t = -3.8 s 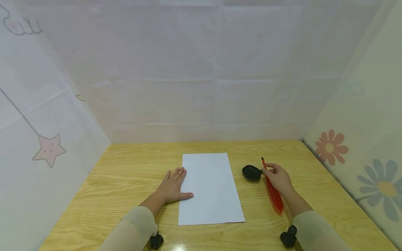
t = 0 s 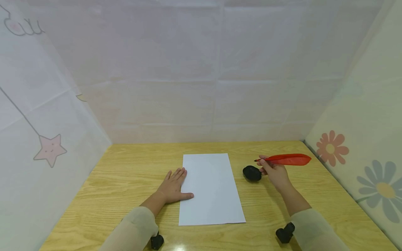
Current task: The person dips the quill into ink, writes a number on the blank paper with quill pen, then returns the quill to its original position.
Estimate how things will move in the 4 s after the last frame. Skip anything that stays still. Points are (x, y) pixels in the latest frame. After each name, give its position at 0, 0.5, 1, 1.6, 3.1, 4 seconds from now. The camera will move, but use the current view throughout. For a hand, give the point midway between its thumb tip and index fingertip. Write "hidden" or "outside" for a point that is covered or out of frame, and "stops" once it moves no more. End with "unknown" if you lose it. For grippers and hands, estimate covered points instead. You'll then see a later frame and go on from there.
red feather quill pen: (285, 160) (285, 168) (283, 168) (277, 168) (270, 160) (248, 157)
right hand: (265, 158) (263, 161) (261, 165) (259, 171) (253, 163) (235, 159)

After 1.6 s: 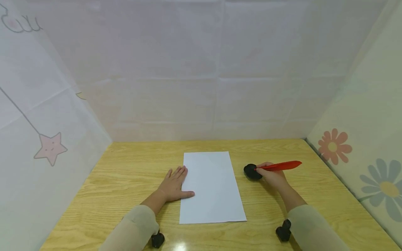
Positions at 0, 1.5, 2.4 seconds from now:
red feather quill pen: (278, 167) (271, 159) (249, 156)
right hand: (260, 170) (254, 161) (236, 158)

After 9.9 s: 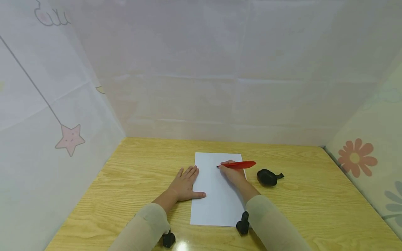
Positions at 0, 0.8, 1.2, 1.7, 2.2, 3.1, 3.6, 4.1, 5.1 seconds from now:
right hand: (225, 166) (223, 168) (222, 169) (222, 170) (222, 171) (221, 173) (221, 175) (221, 176) (220, 179)

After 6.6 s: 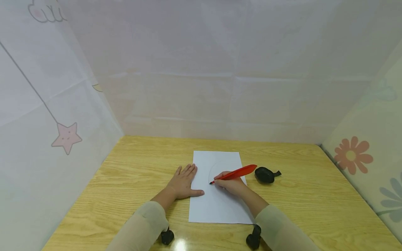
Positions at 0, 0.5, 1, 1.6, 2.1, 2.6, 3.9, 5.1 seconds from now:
red feather quill pen: (235, 174) (236, 175) (237, 177) (238, 179) (239, 181) (240, 182) (245, 186) (250, 187)
right hand: (219, 182) (219, 184) (220, 186) (221, 189) (222, 191) (223, 193) (228, 198) (233, 199)

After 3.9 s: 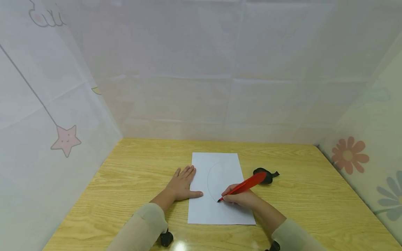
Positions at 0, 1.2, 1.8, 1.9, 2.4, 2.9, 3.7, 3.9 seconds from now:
red feather quill pen: (244, 186) (249, 188) (252, 187) (252, 187) (253, 187) (255, 186) (257, 183) (258, 183)
right hand: (227, 199) (232, 200) (234, 200) (234, 200) (236, 199) (238, 198) (240, 194) (240, 193)

